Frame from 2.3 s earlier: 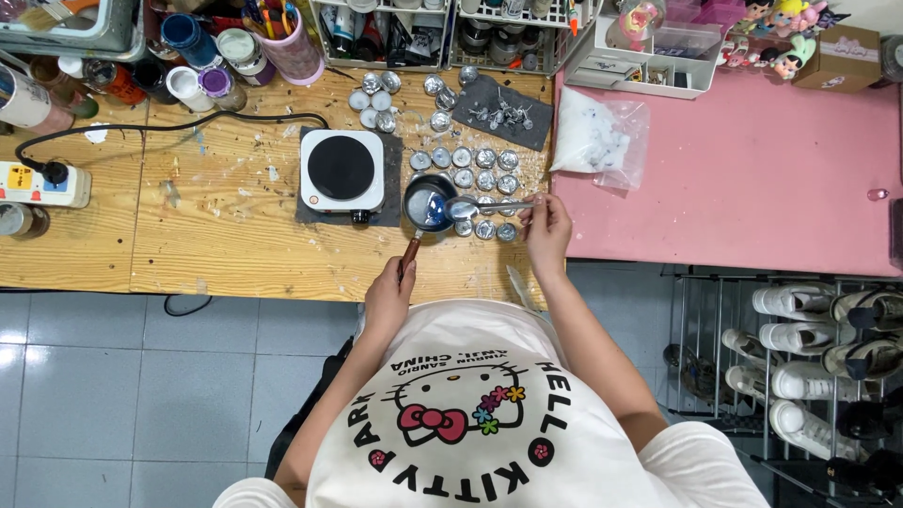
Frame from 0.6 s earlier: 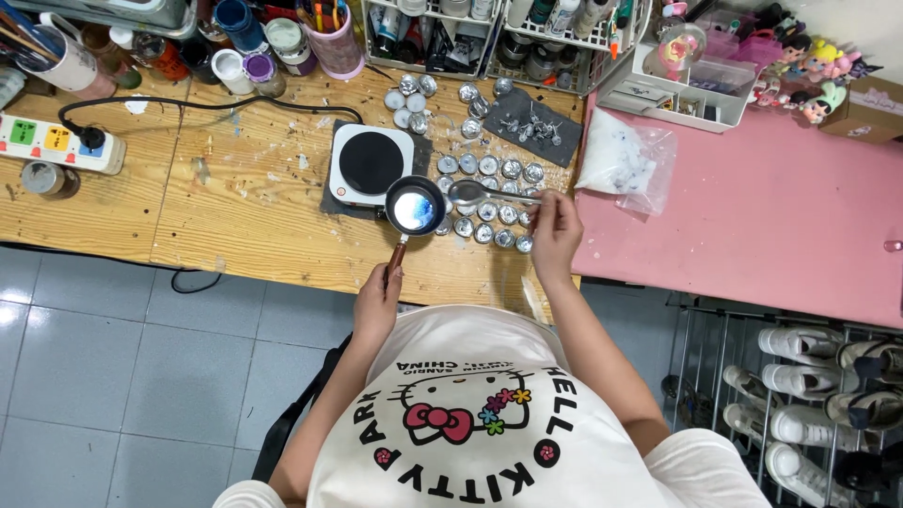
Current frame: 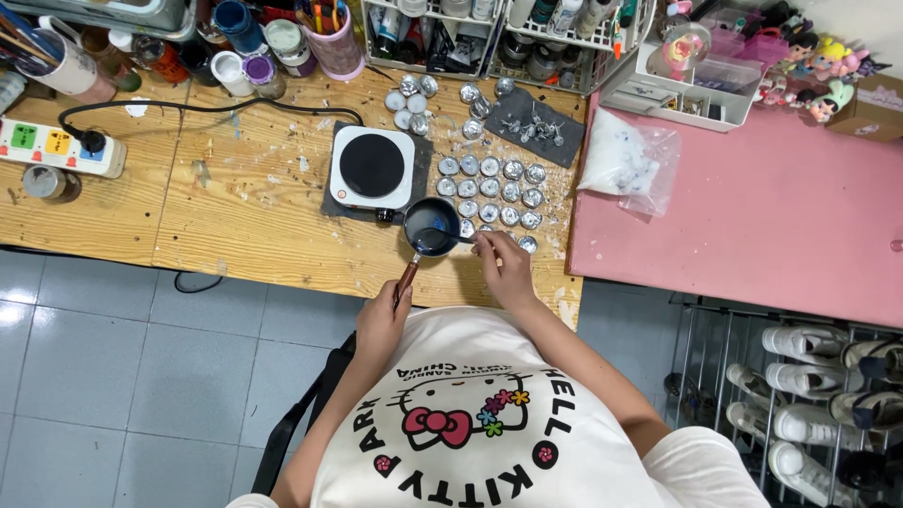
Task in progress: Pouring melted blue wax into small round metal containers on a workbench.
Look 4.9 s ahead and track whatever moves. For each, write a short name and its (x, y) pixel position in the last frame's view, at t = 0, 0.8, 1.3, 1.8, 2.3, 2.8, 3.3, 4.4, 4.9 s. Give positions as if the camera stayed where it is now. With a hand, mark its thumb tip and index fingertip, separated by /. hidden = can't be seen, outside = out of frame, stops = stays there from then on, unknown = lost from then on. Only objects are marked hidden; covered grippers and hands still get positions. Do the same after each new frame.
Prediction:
small black saucepan with wooden handle: (432, 227) (451, 230) (449, 215) (435, 212) (437, 211) (441, 213) (450, 214) (471, 216) (446, 207)
metal spoon: (454, 237) (500, 237) (558, 216) (572, 210) (564, 212) (560, 226) (570, 214) (503, 219) (555, 215)
left hand: (409, 292)/(403, 290) (426, 289)/(421, 290) (425, 276)/(419, 280) (411, 273)/(408, 277) (413, 272)/(409, 278) (417, 273)/(414, 277) (425, 272)/(420, 276) (439, 276)/(431, 276) (419, 268)/(412, 267)
right hand: (478, 242)/(475, 238) (550, 238)/(537, 238) (612, 227)/(597, 226) (605, 222)/(597, 218) (606, 222)/(595, 220) (578, 245)/(579, 237) (622, 234)/(609, 230) (554, 219)/(541, 218) (604, 218)/(595, 218)

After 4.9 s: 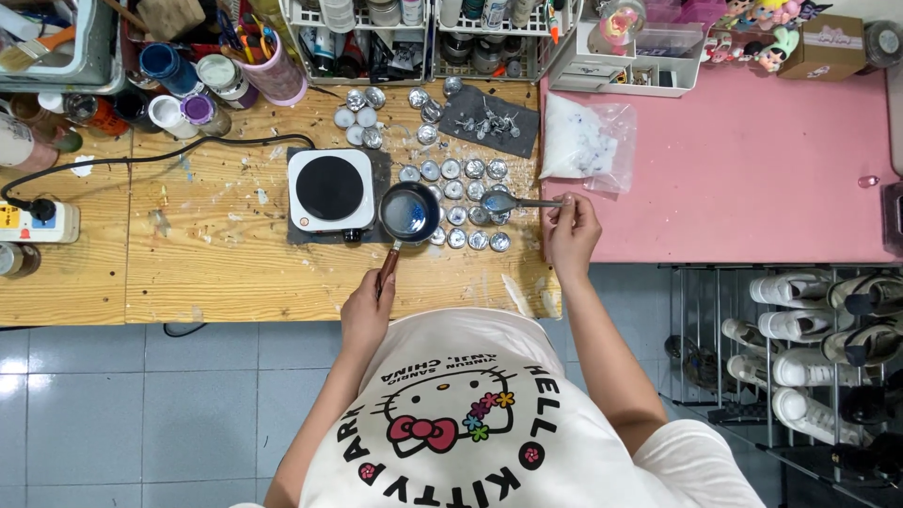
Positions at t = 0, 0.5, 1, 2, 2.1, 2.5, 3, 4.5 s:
small black saucepan with wooden handle: (409, 213) (409, 216) (409, 216) (365, 201) (351, 200) (313, 186) (232, 180) (237, 175)
metal spoon: (522, 202) (518, 207) (518, 207) (386, 221) (373, 223) (340, 216) (265, 215) (265, 215)
left hand: (392, 278)/(386, 277) (391, 280)/(386, 281) (391, 280)/(386, 282) (353, 271)/(359, 273) (341, 268)/(347, 273) (302, 252)/(311, 256) (236, 238)/(249, 247) (248, 234)/(230, 227)
right hand: (567, 197)/(558, 199) (543, 206)/(541, 201) (544, 207)/(541, 202) (412, 256)/(387, 244) (401, 257)/(374, 247) (356, 252)/(337, 221) (416, 239)/(415, 215) (514, 120)/(515, 115)

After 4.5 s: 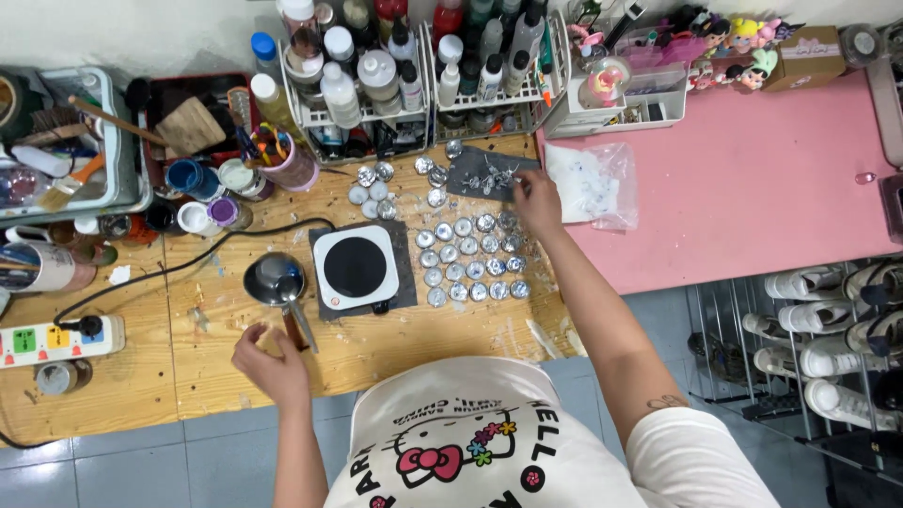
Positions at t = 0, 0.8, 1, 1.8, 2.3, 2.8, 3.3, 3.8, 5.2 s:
small candle wick with metal base: hidden hidden hidden (492, 172) (481, 309) (491, 329) (502, 326) (509, 321) (511, 296)
left hand: (279, 332)/(262, 328) (472, 194)/(470, 170) (475, 194)/(469, 172) (491, 186)/(481, 169) (470, 319)/(476, 305) (486, 331)/(493, 326) (494, 324)/(501, 327) (498, 316)/(506, 324) (470, 321)/(480, 322)
right hand: (515, 183)/(516, 178) (483, 161)/(484, 160) (482, 160)/(485, 157) (503, 169)/(504, 166) (488, 317)/(487, 315) (503, 334)/(502, 328) (513, 329)/(511, 325) (517, 326)/(519, 321) (514, 298)/(518, 296)

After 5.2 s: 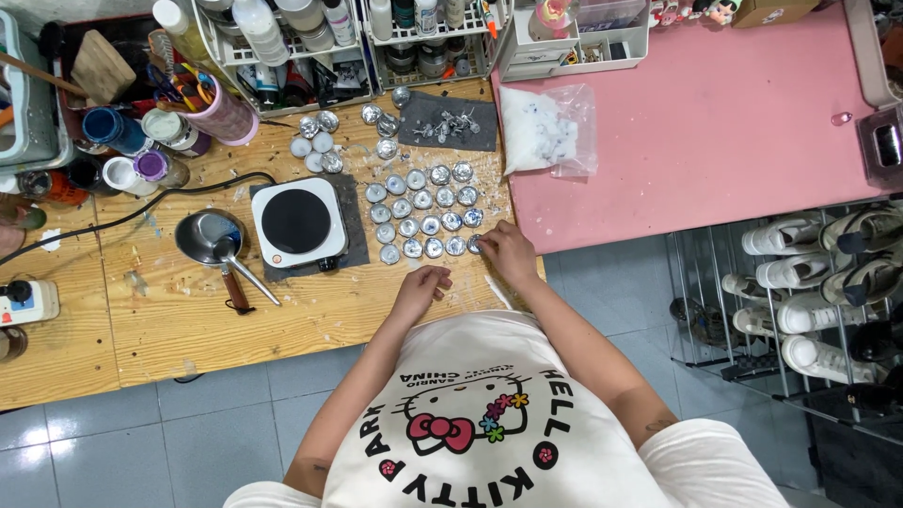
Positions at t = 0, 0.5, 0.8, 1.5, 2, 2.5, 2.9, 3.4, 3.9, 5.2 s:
small black saucepan with wooden handle: (207, 237) (207, 237) (207, 237) (207, 237) (207, 237) (207, 237) (207, 237) (207, 237) (183, 242) (143, 225)
metal spoon: (246, 272) (246, 272) (246, 272) (246, 272) (246, 272) (246, 272) (246, 272) (246, 272) (246, 272) (227, 258)
left hand: (437, 272)/(448, 273) (437, 273)/(448, 274) (439, 276)/(449, 278) (445, 265)/(451, 264) (403, 240)/(412, 237) (352, 271)/(359, 267) (239, 307)/(239, 306) (285, 293)/(269, 289) (268, 287)/(262, 290) (230, 288)/(240, 293)
right hand: (479, 244)/(484, 242) (488, 230)/(496, 234) (496, 218)/(501, 215) (467, 192)/(470, 187) (435, 226)/(432, 220) (423, 282)/(426, 280) (399, 301)/(405, 299) (345, 329)/(355, 324) (316, 325)/(317, 314) (253, 313)/(236, 292)

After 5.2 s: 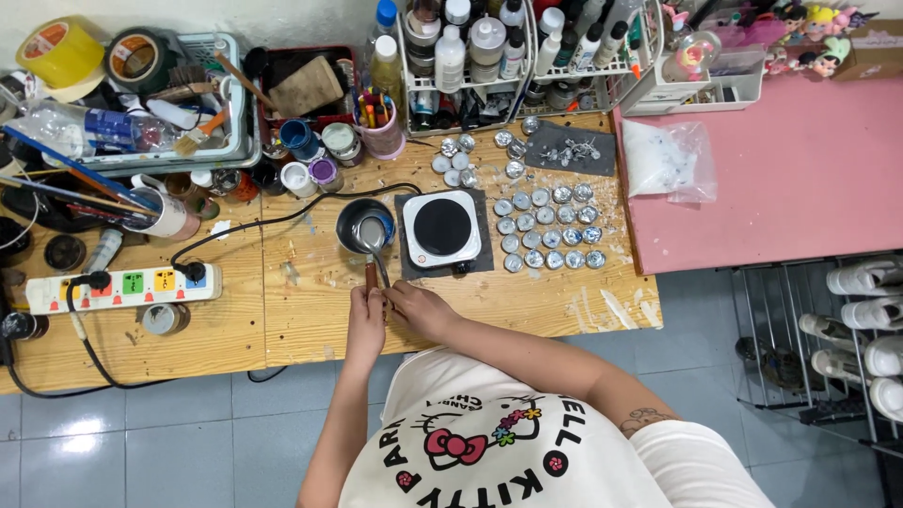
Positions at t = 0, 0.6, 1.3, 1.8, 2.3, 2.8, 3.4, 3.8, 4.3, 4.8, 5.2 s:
small black saucepan with wooden handle: (365, 227) (508, 228) (598, 230) (606, 235) (590, 242) (582, 253) (577, 250) (583, 250) (578, 246) (564, 244) (566, 242)
metal spoon: (380, 262) (496, 254) (585, 241) (575, 246) (573, 253) (614, 248) (609, 247) (610, 247) (605, 244) (592, 225) (596, 229)
left hand: (374, 290)/(377, 295) (451, 298)/(446, 297) (510, 293)/(499, 287) (517, 300)/(504, 293) (512, 304)/(500, 301) (506, 312)/(494, 311) (499, 307)/(488, 305) (503, 306)/(492, 306) (501, 301)/(490, 300) stops
right hand: (393, 315)/(382, 294) (499, 273)/(497, 257) (596, 266)/(596, 255) (607, 252)/(596, 250) (615, 253)/(602, 251) (664, 255)/(651, 254) (644, 250)/(635, 248) (642, 251)/(635, 250) (641, 249)/(631, 247) (602, 238)/(600, 229) (606, 243)/(604, 235)

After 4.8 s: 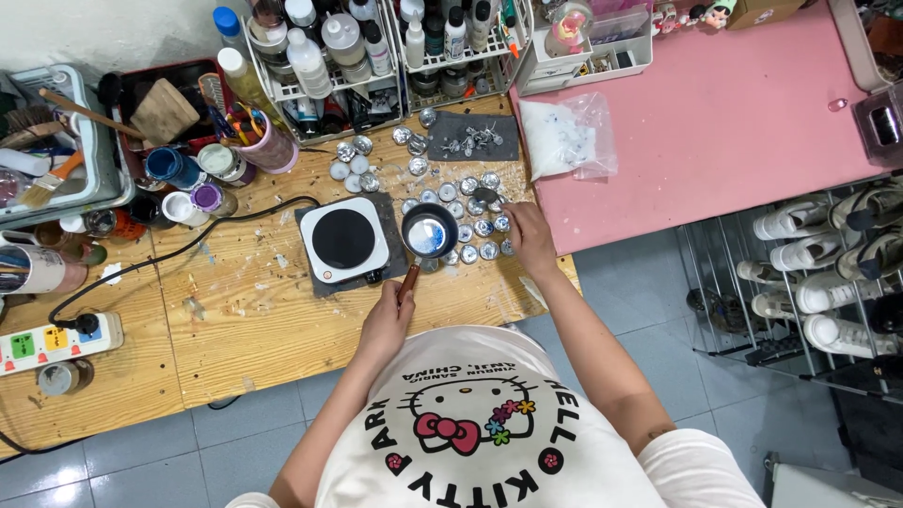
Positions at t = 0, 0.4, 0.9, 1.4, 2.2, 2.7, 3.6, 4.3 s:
small black saucepan with wooden handle: (429, 231) (432, 229) (448, 228) (450, 223) (418, 213) (392, 216) (408, 218) (424, 218)
metal spoon: (498, 203) (502, 207) (475, 229) (469, 229) (512, 199) (483, 205) (459, 202) (440, 221)
left hand: (410, 294)/(405, 294) (414, 292)/(406, 292) (424, 296)/(415, 291) (425, 294)/(414, 285) (407, 288)/(400, 284) (387, 287)/(379, 282) (397, 290)/(387, 286) (409, 294)/(397, 287)
right hand: (509, 215)/(505, 206) (513, 219)/(509, 211) (492, 244)/(485, 234) (492, 230)/(485, 228) (562, 201)/(550, 201) (496, 214)/(492, 209) (500, 218)/(490, 216) (465, 222)/(457, 220)

